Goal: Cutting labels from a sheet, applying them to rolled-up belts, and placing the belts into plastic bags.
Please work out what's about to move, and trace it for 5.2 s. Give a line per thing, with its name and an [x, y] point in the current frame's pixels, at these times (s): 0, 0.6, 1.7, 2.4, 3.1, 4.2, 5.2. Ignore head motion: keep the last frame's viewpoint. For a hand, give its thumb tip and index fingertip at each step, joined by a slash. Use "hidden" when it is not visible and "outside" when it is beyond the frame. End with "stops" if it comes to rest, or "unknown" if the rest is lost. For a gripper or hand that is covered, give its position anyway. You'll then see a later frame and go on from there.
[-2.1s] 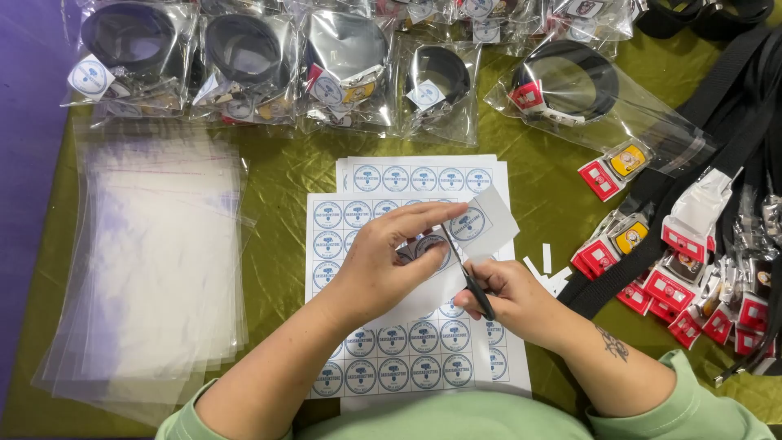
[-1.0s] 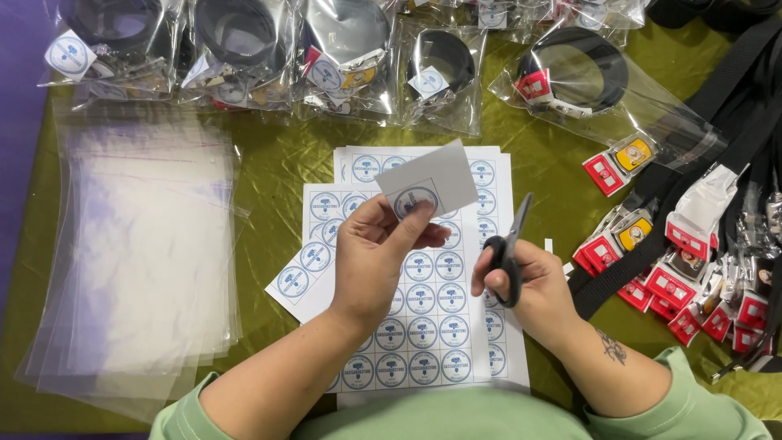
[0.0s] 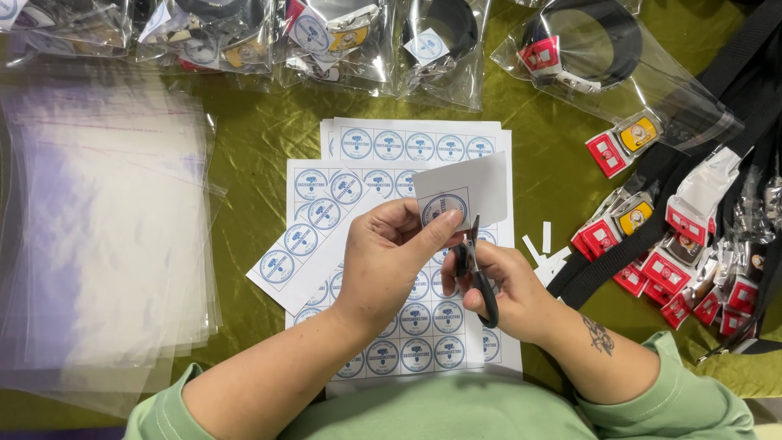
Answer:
black-handled scissors: [473, 265] [470, 259] [467, 257] [466, 262] [476, 260] [473, 245] [472, 267]
small square label with blue logo: [444, 213] [444, 212] [436, 218] [436, 218] [450, 228] [430, 207] [437, 205]
left hand: [462, 212]/[459, 219] [456, 215]/[456, 217] [454, 208]/[449, 195] [459, 205]/[455, 194] [470, 218]/[468, 213] [453, 211]/[445, 204] [456, 215]/[437, 188]
right hand: [458, 301]/[445, 274] [452, 295]/[446, 277] [443, 286]/[451, 287] [445, 289]/[448, 282] [456, 288]/[453, 278] [452, 271]/[456, 278] [455, 304]/[451, 290]

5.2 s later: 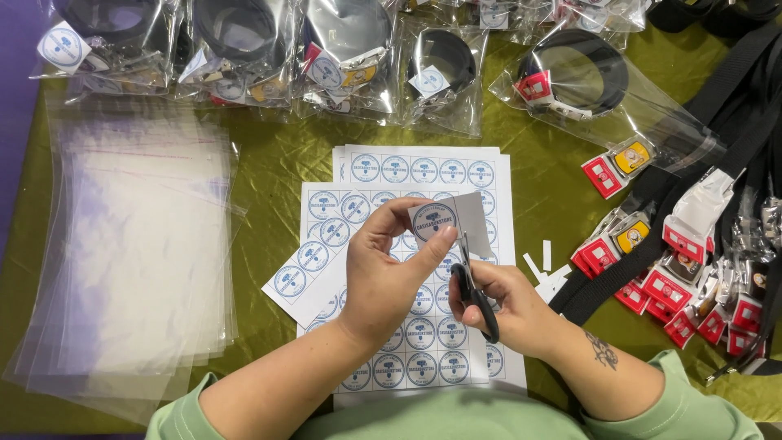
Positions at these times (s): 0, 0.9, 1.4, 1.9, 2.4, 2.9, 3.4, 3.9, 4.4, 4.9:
black-handled scissors: [469, 281] [475, 280] [474, 277] [472, 272] [469, 274] [465, 272] [470, 275] [471, 272] [471, 270] [472, 265]
small square label with blue logo: [434, 222] [442, 227] [442, 227] [440, 224] [434, 231] [429, 232] [438, 238] [443, 239] [441, 240] [438, 234]
left hand: [451, 232]/[434, 207] [454, 238]/[440, 213] [456, 239]/[441, 214] [455, 235]/[441, 210] [449, 229]/[442, 223] [447, 223]/[440, 227] [449, 232]/[443, 235] [454, 233]/[447, 237] [455, 232]/[448, 233] [453, 227]/[446, 230]
right hand: [453, 316]/[450, 304] [461, 313]/[457, 302] [460, 309]/[458, 301] [457, 301]/[457, 299] [448, 299]/[456, 303] [447, 298]/[457, 304] [450, 299]/[454, 298] [451, 295]/[456, 298] [452, 296]/[458, 301] [454, 288]/[458, 292]

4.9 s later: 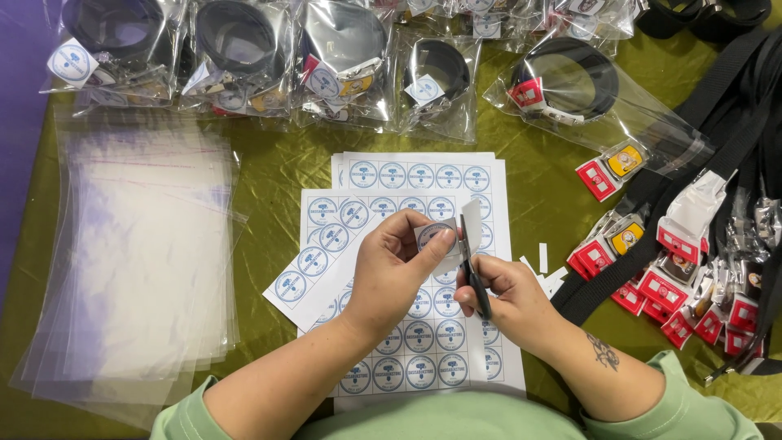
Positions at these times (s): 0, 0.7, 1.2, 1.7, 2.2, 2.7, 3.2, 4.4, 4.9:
black-handled scissors: [469, 268] [539, 223] [521, 240] [471, 265] [484, 248] [467, 272] stops
small square label with blue logo: [435, 237] [449, 240] [427, 213] [405, 200] [396, 212] [374, 200] [311, 177] [422, 232] [500, 240]
white paper offcut: [472, 224] [489, 238] [519, 279] [524, 272] stops
rolled black belt in clear plastic bag: [565, 82] [565, 82] [565, 82] [565, 82] [565, 82] [565, 82] [566, 92] [398, 220] [398, 220]
left hand: [449, 230]/[443, 234] [464, 241]/[455, 242] [411, 201]/[436, 191] [409, 205]/[409, 176] [403, 203]/[398, 191] [377, 189]/[371, 180] [306, 165]/[301, 154] [438, 260]/[450, 210] [441, 258]/[444, 230]
right hand: [452, 291]/[456, 295] [498, 238]/[506, 224] [527, 266]/[535, 243] [485, 283]/[490, 257] [498, 266]/[504, 241] [510, 236]/[516, 224] [713, 127]/[768, 108] [457, 273]/[464, 244] [529, 239]/[534, 236]

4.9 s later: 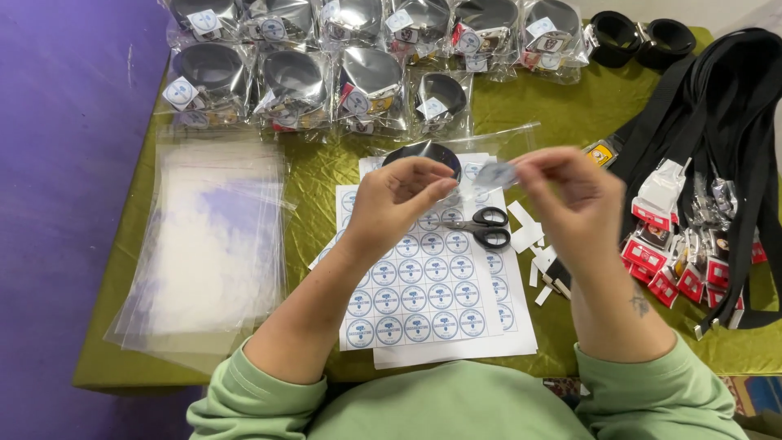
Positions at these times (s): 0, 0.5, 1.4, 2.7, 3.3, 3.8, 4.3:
small square label with blue logo: [495, 175] [531, 146] [462, 197] [432, 205] [426, 210] [420, 211] [413, 208]
left hand: [454, 185]/[454, 172] [410, 215]/[387, 156] [414, 203]/[392, 157] [433, 211]/[390, 161] [434, 217]/[390, 161] stops
right hand: [514, 170]/[518, 169] [547, 138]/[548, 143] [478, 188]/[475, 184] [456, 205]/[449, 202] [451, 211]/[439, 205] [447, 203]/[441, 201] [448, 198]/[425, 210]

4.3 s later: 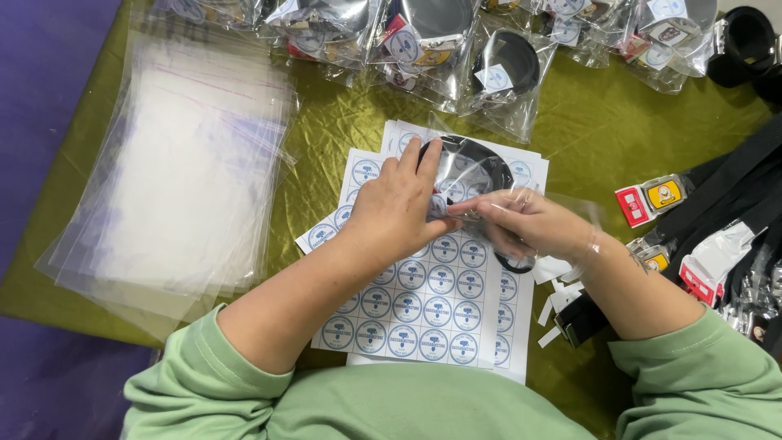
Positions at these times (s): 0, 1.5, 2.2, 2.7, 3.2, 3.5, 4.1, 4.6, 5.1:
small square label with blue logo: [437, 207] [437, 210] [466, 218] hidden hidden hidden hidden hidden hidden
rolled black belt in clear plastic bag: [467, 177] [464, 180] [471, 181] [470, 206] [479, 189] [479, 187] [484, 193] [474, 205] [470, 214]
left hand: [454, 225]/[433, 141] [440, 223]/[423, 133] [439, 157]/[409, 151] [464, 149]/[474, 128] [458, 141]/[462, 131] [449, 134]/[448, 130] [445, 133]/[444, 136] [428, 132]/[425, 153] [423, 155]/[410, 177]
right hand: [483, 205]/[451, 211] [635, 274]/[654, 246] [559, 196]/[556, 198] [598, 181]/[597, 178] [595, 180]/[592, 174] [587, 179]/[577, 171] [598, 185]/[588, 184] [584, 187]/[599, 173] [558, 199]/[529, 200]

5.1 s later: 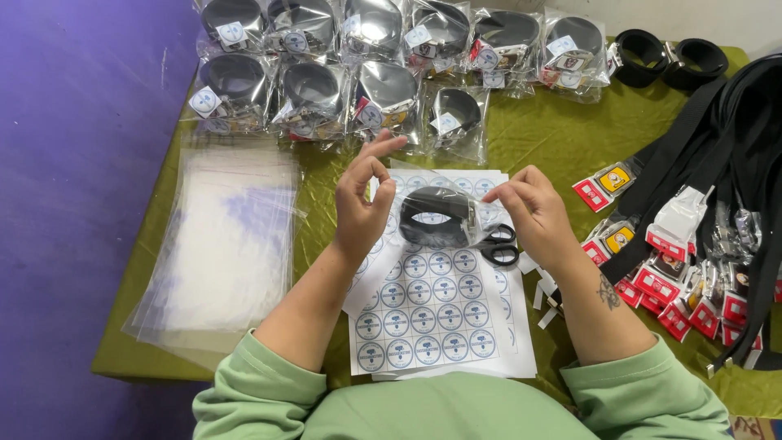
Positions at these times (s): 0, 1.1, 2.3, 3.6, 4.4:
rolled black belt in clear plastic bag: [439, 216] [460, 171] [443, 194] [461, 102] [457, 101]
left hand: [390, 179]/[386, 196] [435, 188]/[443, 159] [409, 163]/[428, 179] [368, 155]/[383, 155] [373, 156]/[388, 157]
right hand: [502, 191]/[486, 199] [503, 182]/[497, 173] [473, 197]/[461, 195] [484, 97]/[492, 101] [481, 101]/[490, 108]

